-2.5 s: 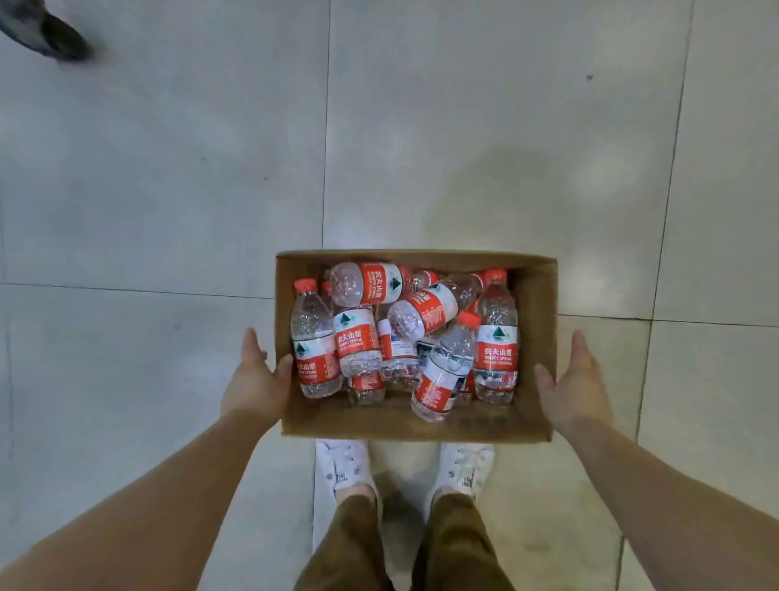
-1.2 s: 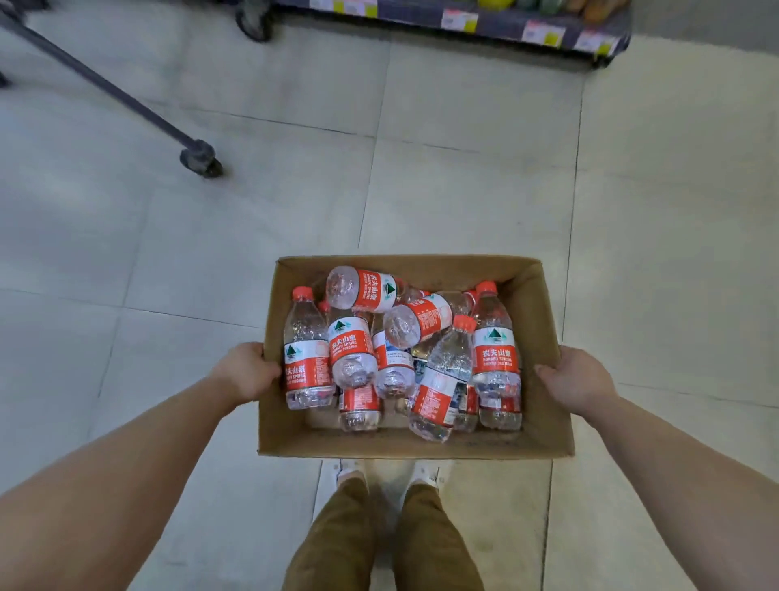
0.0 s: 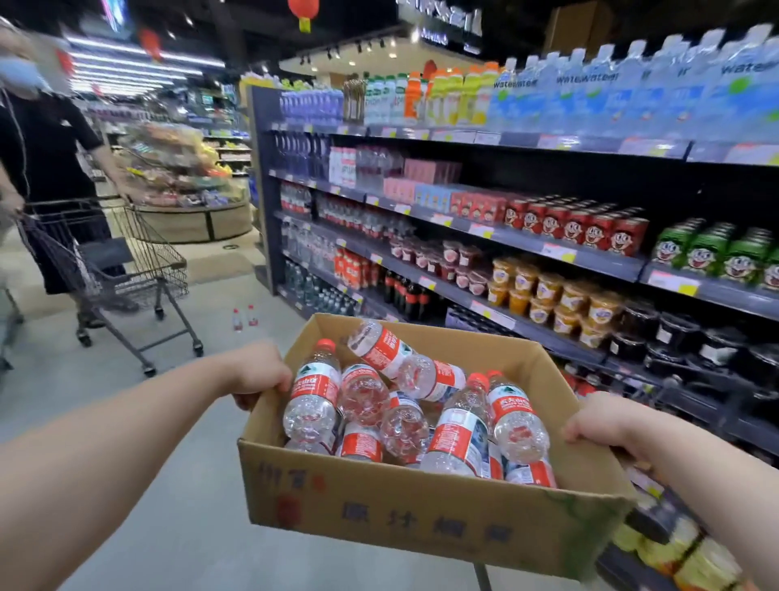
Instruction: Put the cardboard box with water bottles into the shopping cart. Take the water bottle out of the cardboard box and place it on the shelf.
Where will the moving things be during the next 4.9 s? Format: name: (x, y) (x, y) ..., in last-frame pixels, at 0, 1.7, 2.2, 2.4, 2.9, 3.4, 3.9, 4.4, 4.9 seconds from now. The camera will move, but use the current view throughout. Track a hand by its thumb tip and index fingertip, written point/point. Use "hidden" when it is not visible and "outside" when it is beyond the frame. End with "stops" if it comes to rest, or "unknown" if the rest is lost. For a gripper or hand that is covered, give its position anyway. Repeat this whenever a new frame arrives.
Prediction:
open cardboard box: (432, 439) (469, 340) (467, 367) (466, 377) (464, 400) stops
red-capped water bottle: (383, 351) (383, 351) (383, 351) (383, 351) (383, 351) (471, 366) stops
left hand: (282, 391)/(273, 398) (425, 315)/(420, 313) unknown

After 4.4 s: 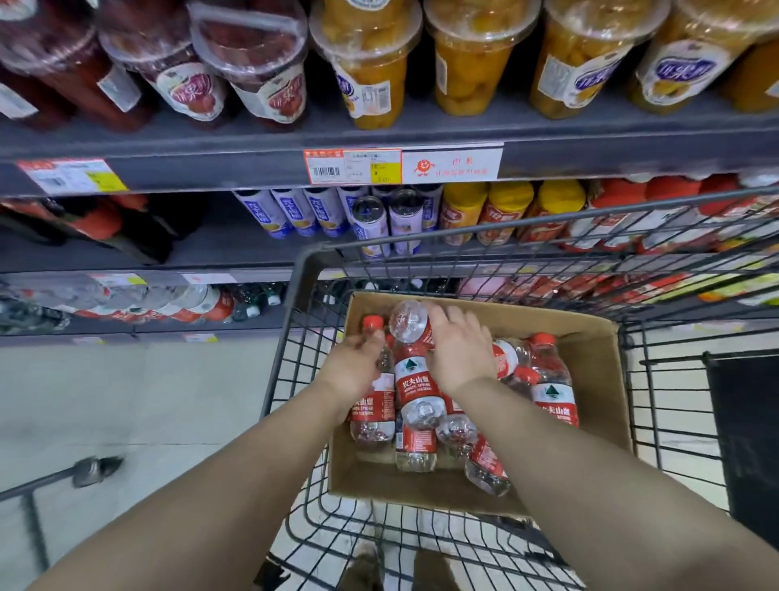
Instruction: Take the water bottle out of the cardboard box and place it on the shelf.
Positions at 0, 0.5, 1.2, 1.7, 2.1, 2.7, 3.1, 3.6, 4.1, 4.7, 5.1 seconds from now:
red-capped water bottle: (416, 324) (410, 324) (382, 375) (371, 372) (377, 367) (331, 479) hidden hidden hidden hidden hidden
red-capped water bottle: (504, 358) (504, 358) (504, 358) (464, 341) (465, 370) (471, 533) hidden hidden hidden hidden hidden
left hand: (381, 325)/(379, 337) (380, 320)/(392, 338) (410, 383)/(404, 383) (393, 367)/(408, 386) (409, 383)/(410, 378) (416, 409)/(409, 378) (428, 387)/(427, 358) (410, 396)/(415, 325) (154, 391)/(210, 302) outside outside
right hand: (441, 346)/(428, 297) (423, 348)/(418, 300) (480, 349)/(475, 357) (474, 327)/(461, 328) (456, 359)/(447, 369) (460, 402)/(442, 369) (459, 414)/(453, 340) (434, 338)/(423, 262) (176, 384)/(239, 260) outside outside

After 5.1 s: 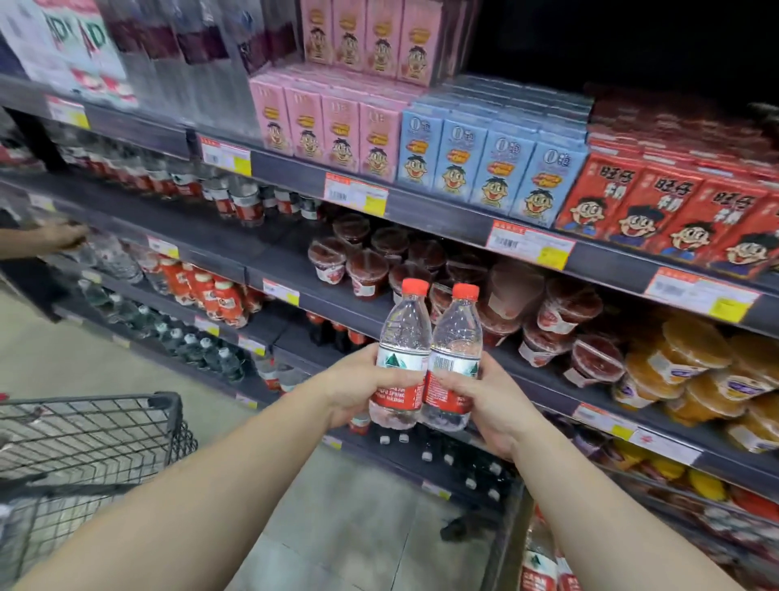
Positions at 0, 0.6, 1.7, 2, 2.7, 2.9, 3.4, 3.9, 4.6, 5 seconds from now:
red-capped water bottle: (402, 356) (348, 353) (352, 317) (334, 318) (225, 262) (199, 249) (194, 226) (187, 219) (194, 214) (193, 214)
red-capped water bottle: (454, 359) (407, 355) (403, 316) (382, 314) (283, 267) (256, 250) (251, 224) (259, 217) (267, 200) (262, 196)
left hand: (422, 381)/(422, 359) (373, 381)/(385, 356) (376, 338)/(372, 317) (354, 341)/(359, 320) (256, 286)/(272, 280) (232, 270)/(246, 265) (220, 248)/(230, 237) (213, 240)/(223, 226) (217, 235)/(227, 223) (219, 238)/(226, 223)
right hand: (429, 376)/(439, 350) (384, 374)/(396, 342) (384, 332)/(388, 312) (367, 333)/(369, 311) (275, 297)/(277, 276) (239, 278)/(259, 260) (248, 247)/(263, 230) (253, 247)/(279, 232) (260, 223)/(289, 218) (256, 218)/(284, 214)

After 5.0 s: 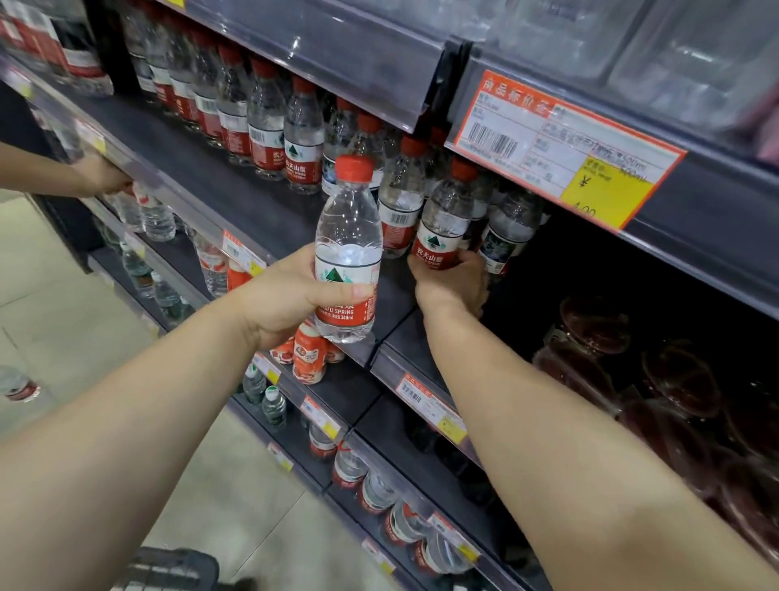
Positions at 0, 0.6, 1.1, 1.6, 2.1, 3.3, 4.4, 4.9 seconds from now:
red-capped water bottle: (348, 251) (454, 266) (477, 257) (489, 244) (484, 255) stops
left hand: (373, 302)/(380, 264) (391, 288)/(371, 248) (370, 281)/(368, 272) (364, 301)/(360, 289) (392, 306)/(361, 294) unknown
right hand: (413, 253)/(453, 254) (408, 309)/(447, 285) (433, 288)/(474, 268) (448, 269)/(499, 261) (417, 365)/(443, 335) unknown

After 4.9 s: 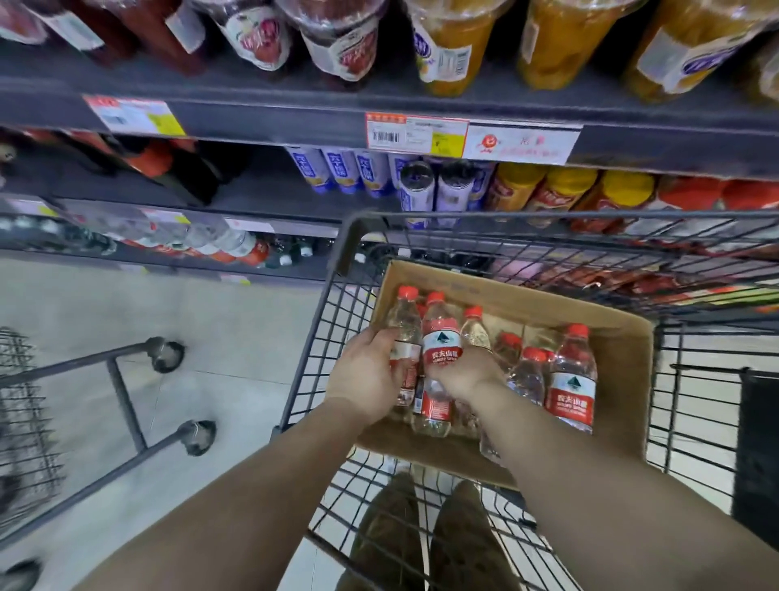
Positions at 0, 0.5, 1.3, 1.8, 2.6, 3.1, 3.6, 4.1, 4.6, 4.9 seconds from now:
red-capped water bottle: (441, 344) (462, 375) (428, 372) (434, 375) (462, 368) (386, 313) (17, 285) outside outside outside
red-capped water bottle: (571, 384) (571, 384) (571, 384) (570, 381) (575, 379) (487, 305) (131, 264) outside outside outside
left hand: (403, 357)/(397, 325) (463, 370)/(431, 356) (458, 397)/(438, 369) (466, 400)/(440, 371) (497, 392)/(462, 360) (413, 352)/(408, 312) (36, 372)/(91, 273) outside outside outside
right hand: (425, 369)/(441, 372) (455, 409)/(469, 387) (503, 434)/(540, 412) (560, 403)/(582, 402) (556, 408)/(574, 382) (459, 408)/(458, 317) (16, 380)/(107, 280) outside outside outside

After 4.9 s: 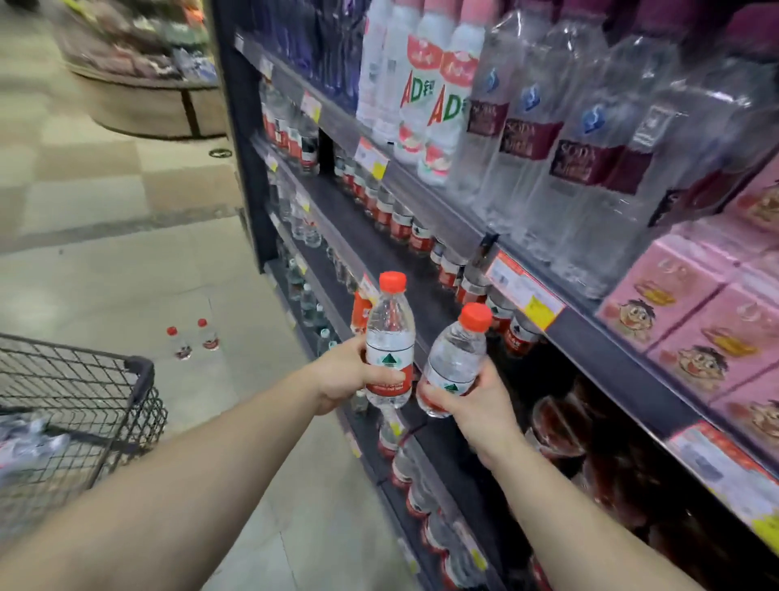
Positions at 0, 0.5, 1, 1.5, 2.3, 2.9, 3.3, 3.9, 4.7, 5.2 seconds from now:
red-capped water bottle: (389, 341) (315, 233) (281, 178) (270, 161) (274, 161) (314, 157) (328, 166) (330, 163) hidden hidden
red-capped water bottle: (454, 362) (362, 255) (332, 198) (329, 178) (328, 158) (315, 150) (315, 150) (315, 150) hidden hidden
left hand: (406, 383)/(404, 351) (327, 265)/(331, 249) (291, 199)/(296, 197) (279, 179)/(285, 180) (282, 180)/(288, 176) (299, 170)/(300, 161) (289, 184)/(293, 180) (297, 186)/(299, 185) (490, 452)/(520, 403) unknown
right hand: (422, 396)/(444, 360) (344, 278)/(364, 257) (317, 219)/(333, 206) (314, 188)/(334, 187) (310, 167)/(341, 169) (303, 179)/(316, 171) (316, 184)/(335, 183) (320, 191)/(333, 192) (504, 483)/(571, 493) unknown

